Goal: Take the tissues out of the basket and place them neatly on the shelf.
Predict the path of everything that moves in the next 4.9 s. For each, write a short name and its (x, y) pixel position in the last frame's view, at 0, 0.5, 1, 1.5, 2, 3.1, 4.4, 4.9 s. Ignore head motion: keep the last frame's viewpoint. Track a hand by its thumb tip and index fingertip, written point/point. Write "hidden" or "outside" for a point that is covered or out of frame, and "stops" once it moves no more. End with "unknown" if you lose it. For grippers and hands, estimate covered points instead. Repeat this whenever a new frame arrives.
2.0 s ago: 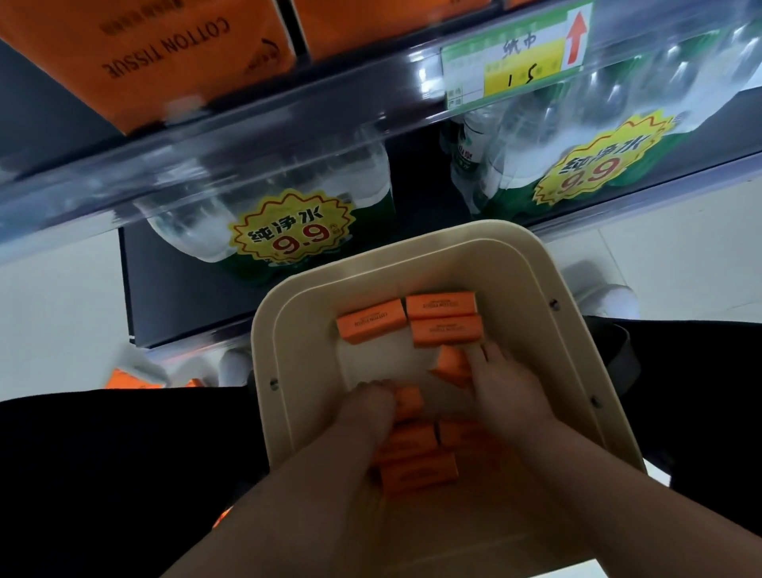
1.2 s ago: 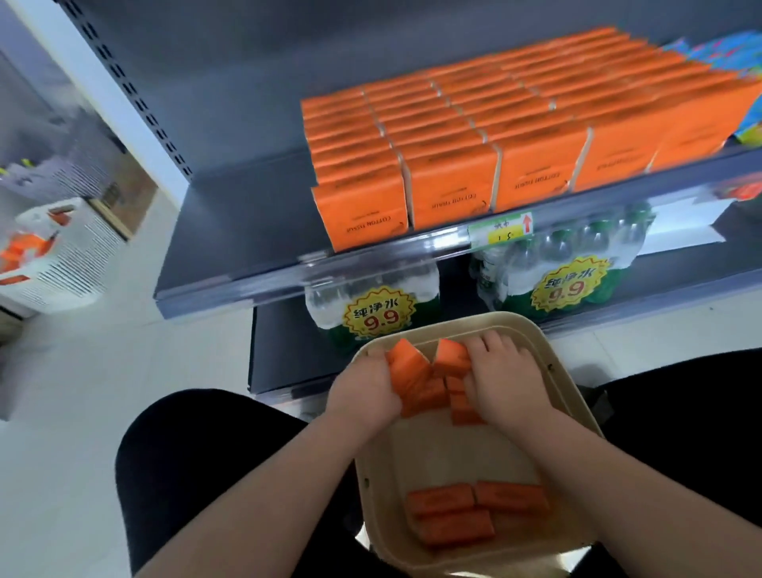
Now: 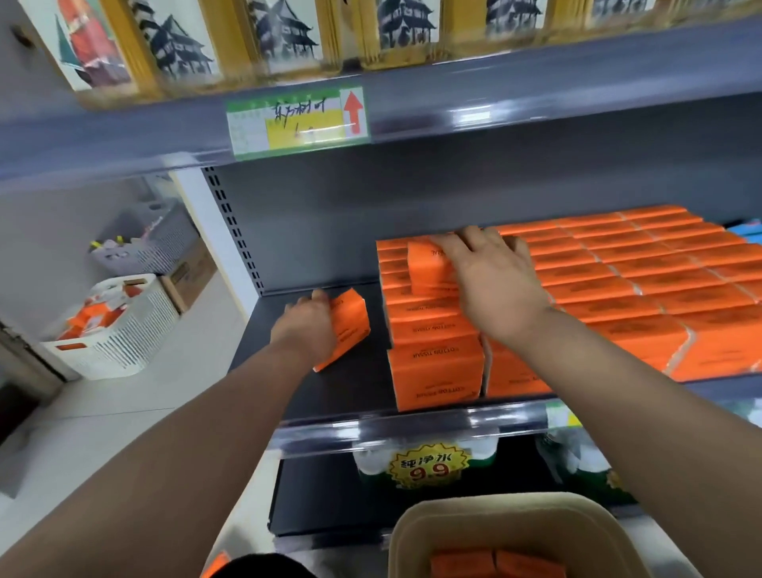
orange tissue pack: (343, 327) (352, 278) (355, 266) (343, 249) stops
orange tissue pack: (436, 267) (438, 271) (438, 275) (325, 251) (354, 280) (347, 268) stops
left hand: (315, 322)/(319, 306) (324, 270)/(334, 255) (326, 260)/(336, 235) (272, 289)/(285, 262) (315, 291)/(319, 277) (468, 521)/(474, 482) outside outside
right hand: (477, 274)/(436, 225) (471, 266)/(438, 232) (477, 272)/(444, 239) (334, 243)/(314, 216) (353, 263)/(335, 245) (556, 559)/(516, 515) outside outside

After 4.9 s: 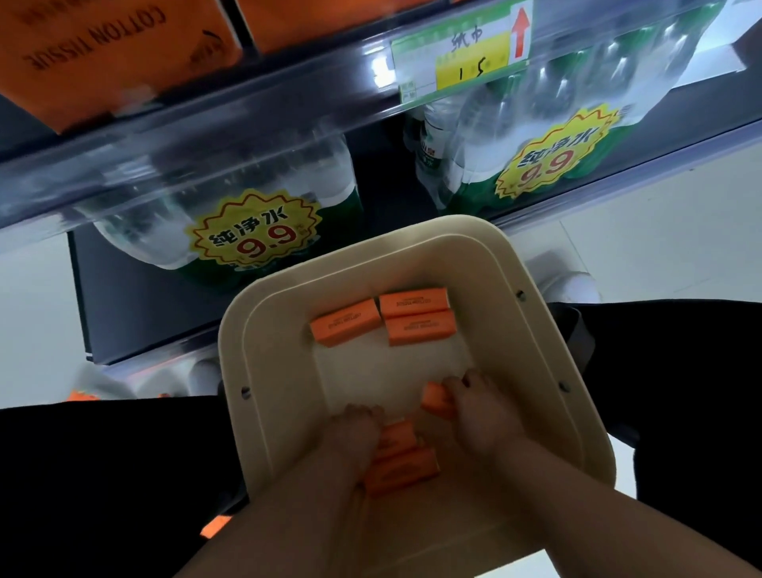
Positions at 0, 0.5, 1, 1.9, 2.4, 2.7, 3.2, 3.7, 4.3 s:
orange tissue pack: (393, 437) (383, 396) (324, 357) hidden outside outside outside stops
orange tissue pack: (441, 399) (428, 387) (384, 386) hidden hidden hidden hidden outside outside
left hand: (376, 441)/(373, 416) (368, 418)/(359, 389) (305, 377)/(290, 342) unknown
right hand: (447, 407)/(440, 378) (445, 396)/(435, 367) (403, 381)/(394, 335) unknown

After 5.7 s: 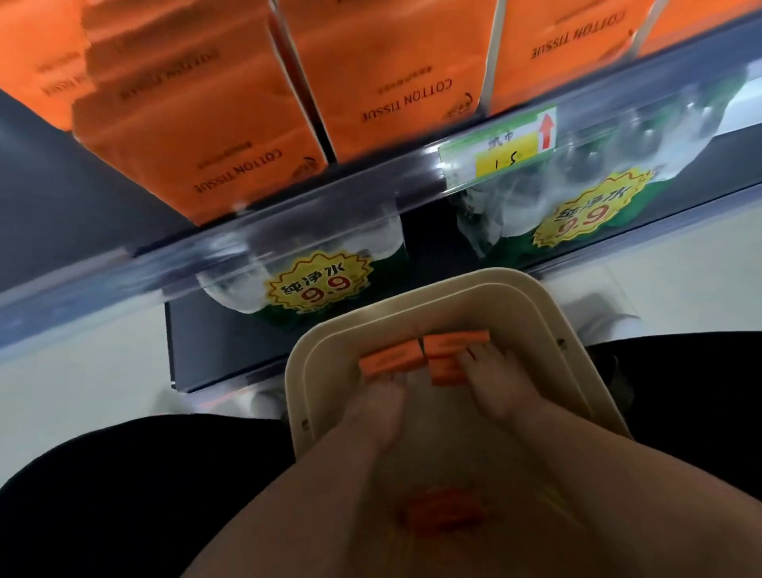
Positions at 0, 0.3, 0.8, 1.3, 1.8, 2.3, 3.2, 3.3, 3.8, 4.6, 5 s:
orange tissue pack: (392, 359) (392, 359) (408, 372) (401, 370) (365, 350) outside (27, 68) (39, 59) outside stops
orange tissue pack: (450, 369) (450, 378) (468, 403) (454, 389) (442, 356) (182, 61) outside outside outside (82, 126) (24, 104)
left hand: (398, 398)/(402, 372) (389, 381)/(393, 364) (393, 372)/(395, 359) (384, 390)/(381, 364) (337, 395)/(318, 350) outside outside outside outside outside outside
right hand: (461, 365)/(452, 348) (474, 390)/(467, 379) (484, 399)/(473, 383) (473, 383)/(462, 366) (480, 397)/(452, 340) unknown

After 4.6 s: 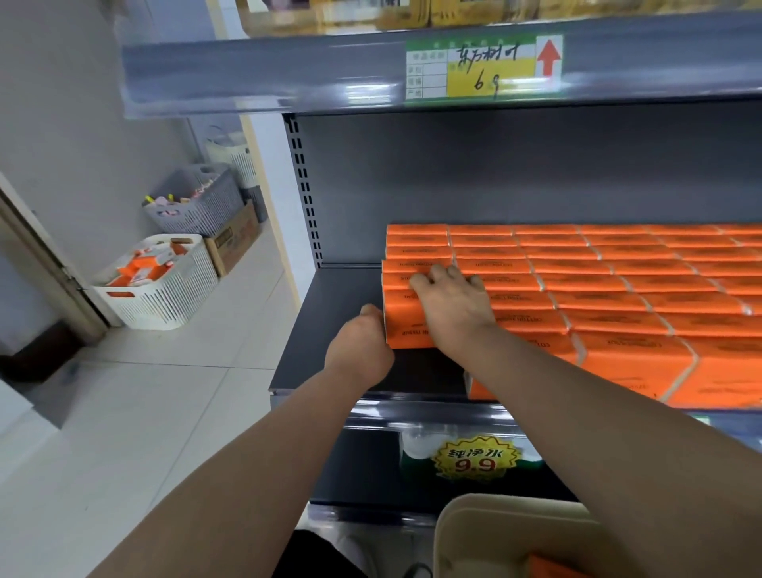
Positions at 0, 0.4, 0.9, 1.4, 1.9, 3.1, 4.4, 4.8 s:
orange tissue pack: (408, 318) (426, 317) stops
orange tissue pack: outside outside outside outside outside outside (437, 334) (442, 336)
orange tissue pack: (551, 568) (551, 568) (551, 568) (551, 568) (551, 568) outside (564, 297) (558, 300)
left hand: (377, 342)/(379, 323) (410, 366)/(419, 328) (534, 564)/(541, 540) outside outside outside (397, 335)/(395, 313) (406, 325)/(422, 293)
right hand: (440, 310)/(416, 272) (500, 367)/(478, 325) outside outside outside outside/(577, 569) (635, 321)/(605, 262) (610, 324)/(587, 258)

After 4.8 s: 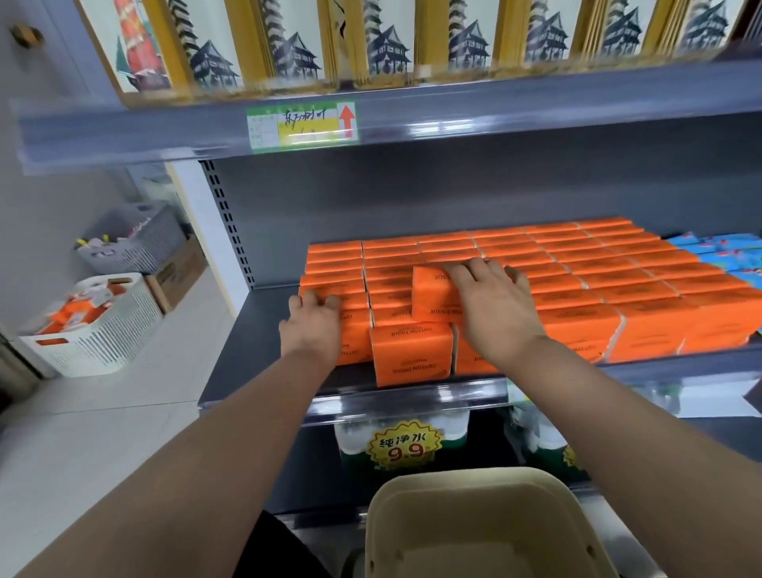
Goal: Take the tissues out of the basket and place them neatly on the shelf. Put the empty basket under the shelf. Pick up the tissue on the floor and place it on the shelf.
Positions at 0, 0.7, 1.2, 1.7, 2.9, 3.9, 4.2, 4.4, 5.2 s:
beige plastic basket: (486, 536) (486, 536) (486, 536) (486, 536) outside outside outside stops
orange tissue pack: (350, 335) (339, 327) (332, 321) stops
orange tissue pack: (438, 293) (301, 339) (334, 358) (342, 356) (340, 363) stops
left hand: (316, 329)/(331, 300) (251, 368)/(249, 326) (305, 381)/(303, 364) (311, 371)/(307, 336) (450, 573)/(410, 532) (740, 562)/(697, 508) outside/(761, 526) (733, 572)/(722, 518) (351, 470)/(358, 489)
right hand: (469, 306)/(444, 256) (326, 335)/(298, 296) (363, 353)/(336, 311) (383, 375)/(361, 328) outside/(661, 552) outside outside outside (414, 481)/(407, 434)

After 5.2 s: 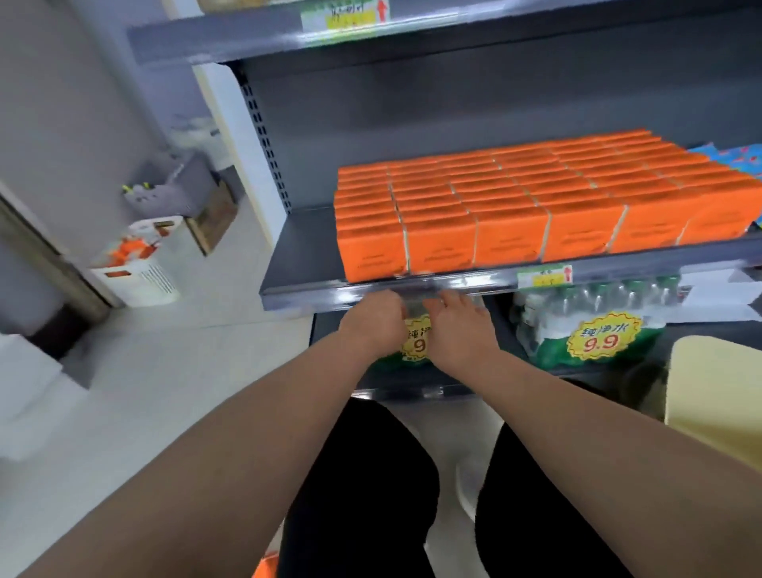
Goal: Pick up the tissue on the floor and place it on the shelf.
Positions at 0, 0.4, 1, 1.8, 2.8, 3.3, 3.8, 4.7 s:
orange tissue pack: hidden hidden outside outside (297, 576) (290, 561) (293, 567) (239, 435)
orange tissue pack: hidden hidden (332, 558) (332, 558) (332, 546) (335, 518) (350, 541) (296, 417)
left hand: (387, 323)/(393, 336) (359, 343)/(360, 344) (254, 470)/(248, 477) (256, 564)/(251, 561) (299, 568)/(280, 575) (289, 559)/(273, 566) (290, 567)/(275, 565) (233, 448)/(208, 436)
right hand: (436, 331)/(431, 301) (422, 341)/(413, 317) (341, 416)/(328, 395) (344, 523)/(340, 513) (329, 538)/(334, 517) (337, 515)/(359, 478) (348, 519)/(331, 513) (303, 415)/(307, 387)

